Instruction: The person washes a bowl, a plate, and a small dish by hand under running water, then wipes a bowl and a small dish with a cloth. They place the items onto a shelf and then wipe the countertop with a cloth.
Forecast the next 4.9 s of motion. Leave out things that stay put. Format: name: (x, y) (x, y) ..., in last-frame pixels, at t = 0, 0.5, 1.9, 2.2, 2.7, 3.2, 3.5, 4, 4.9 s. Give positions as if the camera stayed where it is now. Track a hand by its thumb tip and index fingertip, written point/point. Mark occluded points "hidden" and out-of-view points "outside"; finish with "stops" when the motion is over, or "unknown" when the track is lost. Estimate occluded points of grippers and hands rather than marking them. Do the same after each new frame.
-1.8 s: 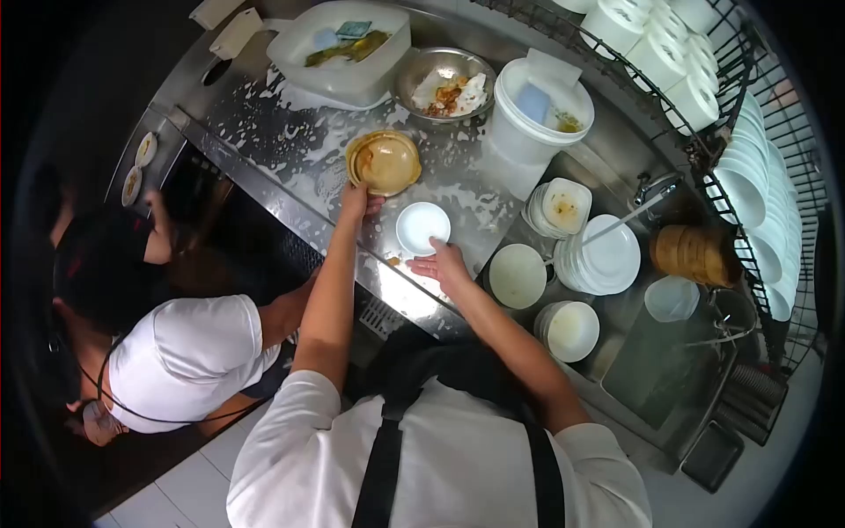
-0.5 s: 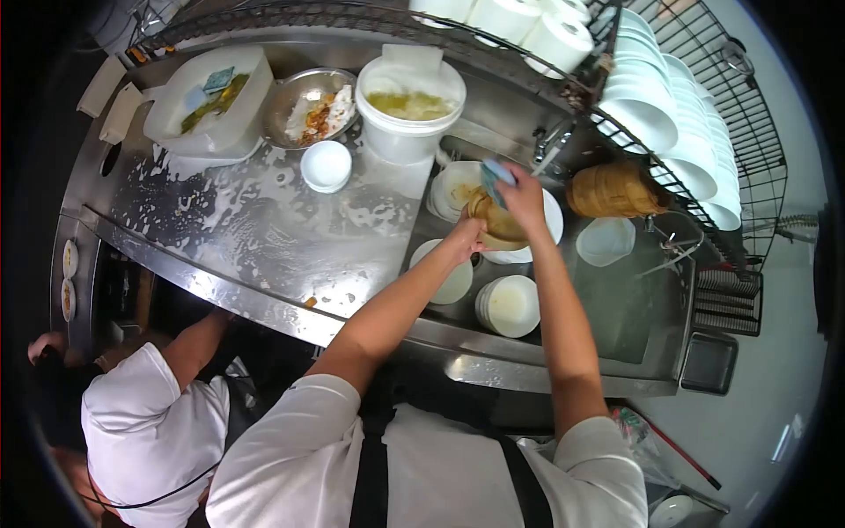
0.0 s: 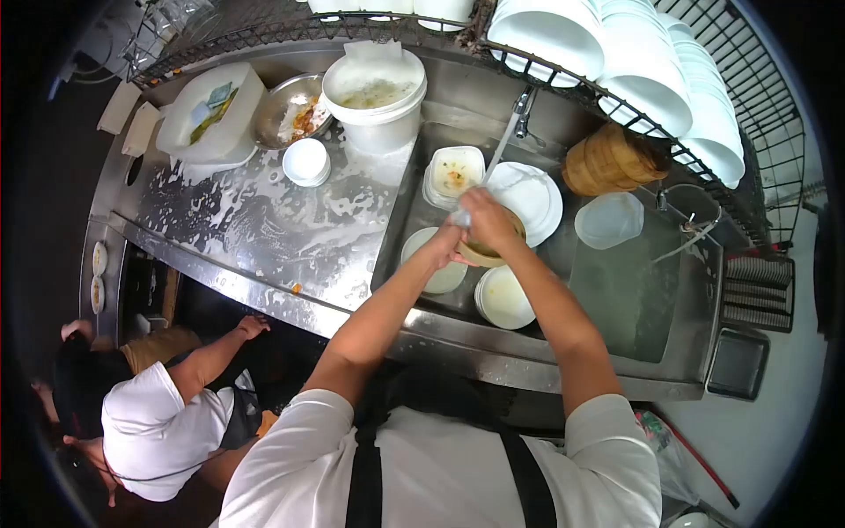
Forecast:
tan clay bowl: (494, 238) (471, 229) (458, 203) (468, 207) (454, 198) (449, 193) (463, 212) (468, 205) (434, 206)
blue-green sponge: (461, 216) (456, 196) (463, 219) (458, 192) (453, 217) (442, 219) hidden hidden hidden
left hand: (465, 237)/(469, 217) (457, 232)/(452, 203) (441, 217)/(440, 187) (450, 218)/(448, 185) (433, 209)/(430, 172) (427, 198)/(420, 178) (439, 209)/(438, 189) (437, 195)/(440, 192) (446, 196)/(457, 191)
right hand: (473, 218)/(466, 203) (471, 202)/(466, 189) (473, 219)/(472, 212) (462, 181)/(470, 178) (463, 219)/(461, 216) (450, 224)/(450, 218) (471, 197)/(467, 188) (457, 193)/(460, 189) (463, 182)/(448, 181)

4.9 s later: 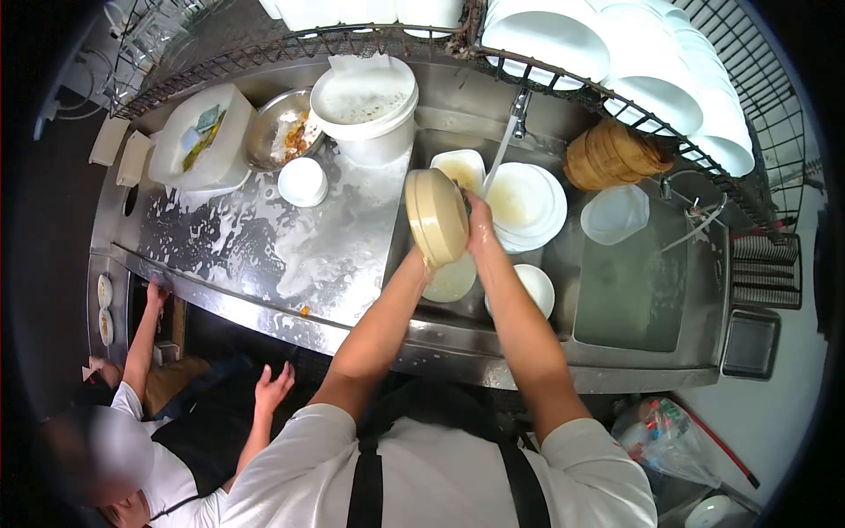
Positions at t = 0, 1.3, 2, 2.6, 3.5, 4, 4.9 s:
tan clay bowl: (437, 216) (389, 262) (415, 247) (566, 301) (625, 302) (630, 292) (632, 299)
left hand: (449, 206)/(459, 200) (382, 262)/(386, 255) (404, 269)/(395, 259) (547, 315)/(541, 319) (615, 315)/(609, 302) (622, 302)/(615, 296) (633, 276)/(628, 271)
right hand: (464, 190)/(449, 189) (475, 118)/(457, 112) (499, 151)/(497, 143) (581, 313)/(579, 286) (629, 307)/(628, 303) (632, 306)/(626, 302) (650, 283)/(647, 279)

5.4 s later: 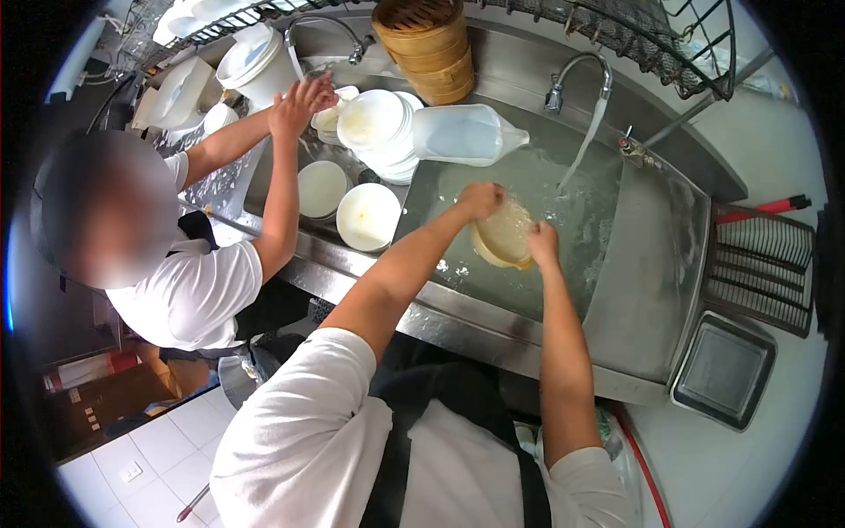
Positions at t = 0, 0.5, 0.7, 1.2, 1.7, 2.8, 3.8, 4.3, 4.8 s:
tan clay bowl: (504, 234) (496, 237) (490, 248) (504, 235) (504, 207) (422, 207) (483, 195) (465, 206) (393, 185)
left hand: (501, 200)/(499, 196) (491, 207)/(486, 203) (508, 226)/(506, 221) (496, 205)/(497, 201) (477, 206)/(470, 201) (281, 368)/(285, 364) (289, 430)/(291, 427) (319, 442)/(322, 439) (302, 450)/(303, 446)
right hand: (532, 225)/(532, 225) (523, 241)/(529, 238) (519, 240)/(524, 238) (534, 235)/(543, 225) (500, 229)/(497, 226) (439, 225)/(451, 197) (491, 221)/(480, 211) (487, 221)/(484, 209) (415, 201)/(422, 169)

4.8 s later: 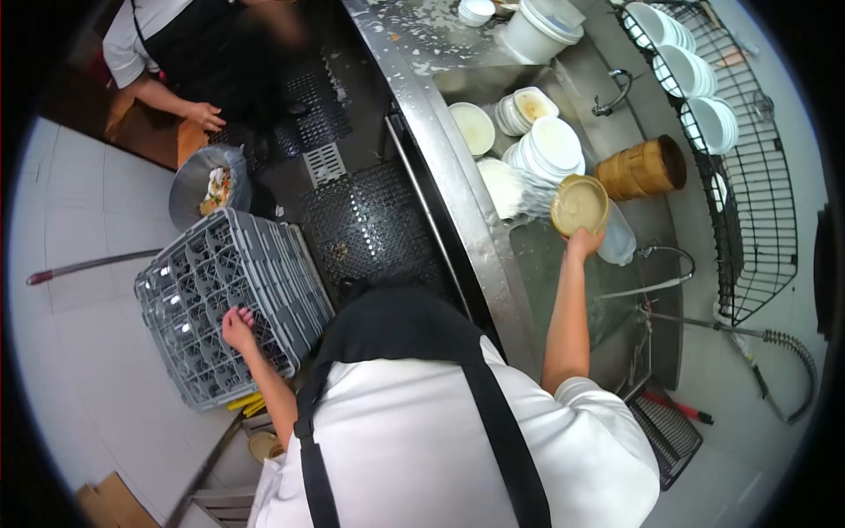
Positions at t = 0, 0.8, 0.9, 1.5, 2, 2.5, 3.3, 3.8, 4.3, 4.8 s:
tan clay bowl: (580, 207) (490, 151) (438, 134) (189, 332) (239, 451) (258, 450) (260, 454) (260, 454) hidden hidden
left hand: (231, 309)/(235, 305) (215, 333)/(217, 326) (222, 342)/(225, 337) (323, 408)/(322, 406) (455, 371)/(456, 361) (459, 382)/(463, 375) (396, 405)/(401, 398) (325, 385)/(330, 383) (214, 243)/(215, 238) (287, 159)/(287, 156)
right hand: (581, 228)/(596, 218) (512, 161)/(510, 131) (472, 144)/(465, 110) (181, 306)/(188, 305) (233, 441)/(239, 437) (252, 449)/(260, 437) (249, 443)/(253, 434) (257, 254)/(264, 251) (406, 120)/(403, 124) (502, 183)/(498, 183)

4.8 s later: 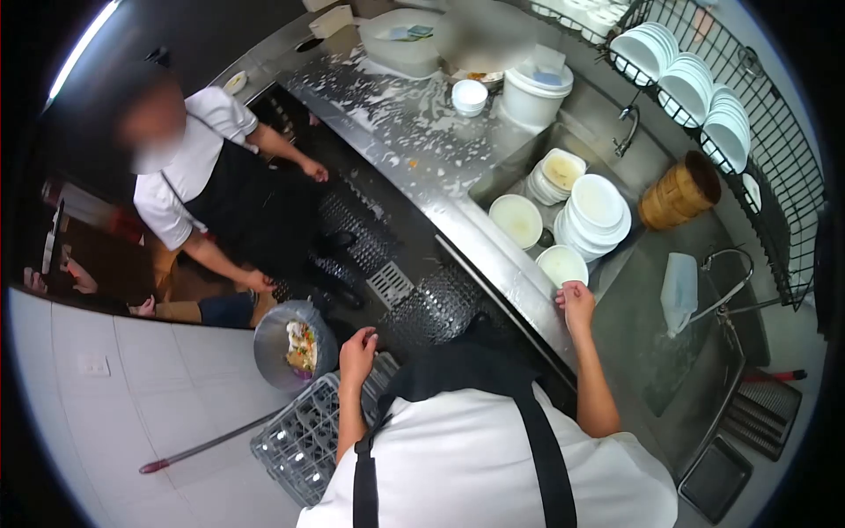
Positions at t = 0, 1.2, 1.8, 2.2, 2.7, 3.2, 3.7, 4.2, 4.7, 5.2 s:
blue-green sponge: (549, 79) (535, 72) (536, 77) (531, 109) (522, 140) (540, 140) (528, 151) (534, 123) (517, 119) (494, 140)
small white bowl: (469, 96) (469, 96) (457, 87) (508, 125) (521, 155) (524, 151) (525, 156) (526, 168) (505, 129) (466, 144)
left hand: (374, 338)/(372, 332) (455, 94)/(453, 86) (443, 82)/(443, 73) (493, 104)/(515, 114) (518, 136)/(532, 145) (521, 132)/(531, 142) (522, 139)/(531, 150) (536, 162)/(542, 160) (502, 124)/(499, 119) (461, 138)/(453, 141)
right hand: (566, 285)/(562, 286) (534, 75)/(542, 64) (543, 70)/(539, 72) (526, 101)/(542, 101) (523, 154)/(519, 148) (550, 137)/(543, 138) (529, 147)/(525, 152) (543, 124)/(535, 126) (521, 123)/(528, 118) (506, 129)/(497, 138)

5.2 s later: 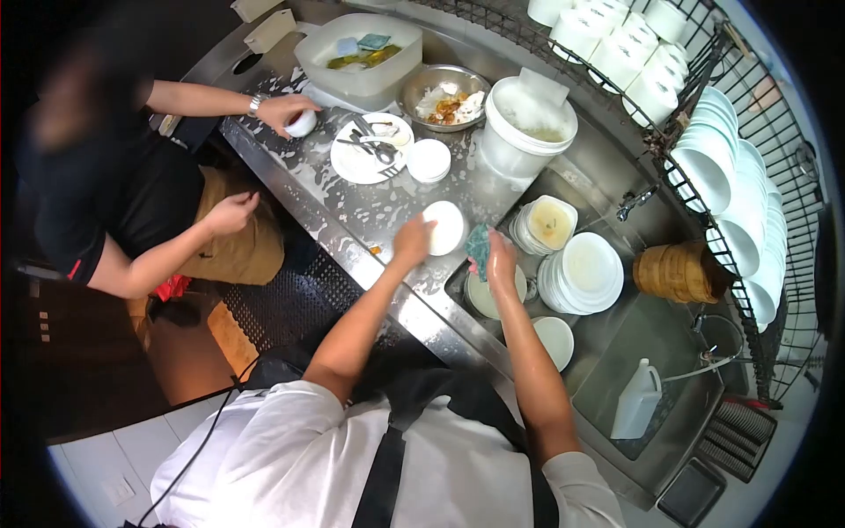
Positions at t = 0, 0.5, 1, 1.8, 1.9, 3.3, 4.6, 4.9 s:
blue-green sponge: (479, 249) (529, 122) (559, 161) hidden hidden (530, 240) (515, 307) (515, 320)
small white bowl: (441, 228) (395, 223) (395, 223) (395, 223) (395, 223) (395, 223) hidden hidden
small white bowl: (428, 160) (428, 160) (432, 158) (528, 267) (529, 261) (506, 216) (394, 218) (394, 218)
left hand: (435, 223)/(423, 221) (395, 179)/(384, 180) (414, 143)/(414, 137) (523, 268)/(535, 247) (524, 271)/(535, 248) (505, 220)/(503, 209) (418, 159)/(419, 145) (423, 143)/(427, 139)
right hand: (495, 227)/(482, 232) (526, 131)/(536, 122) (566, 157)/(564, 148) (542, 270)/(543, 255) (538, 267)/(539, 256) (524, 244)/(541, 229) (528, 292)/(520, 290) (531, 307)/(523, 306)

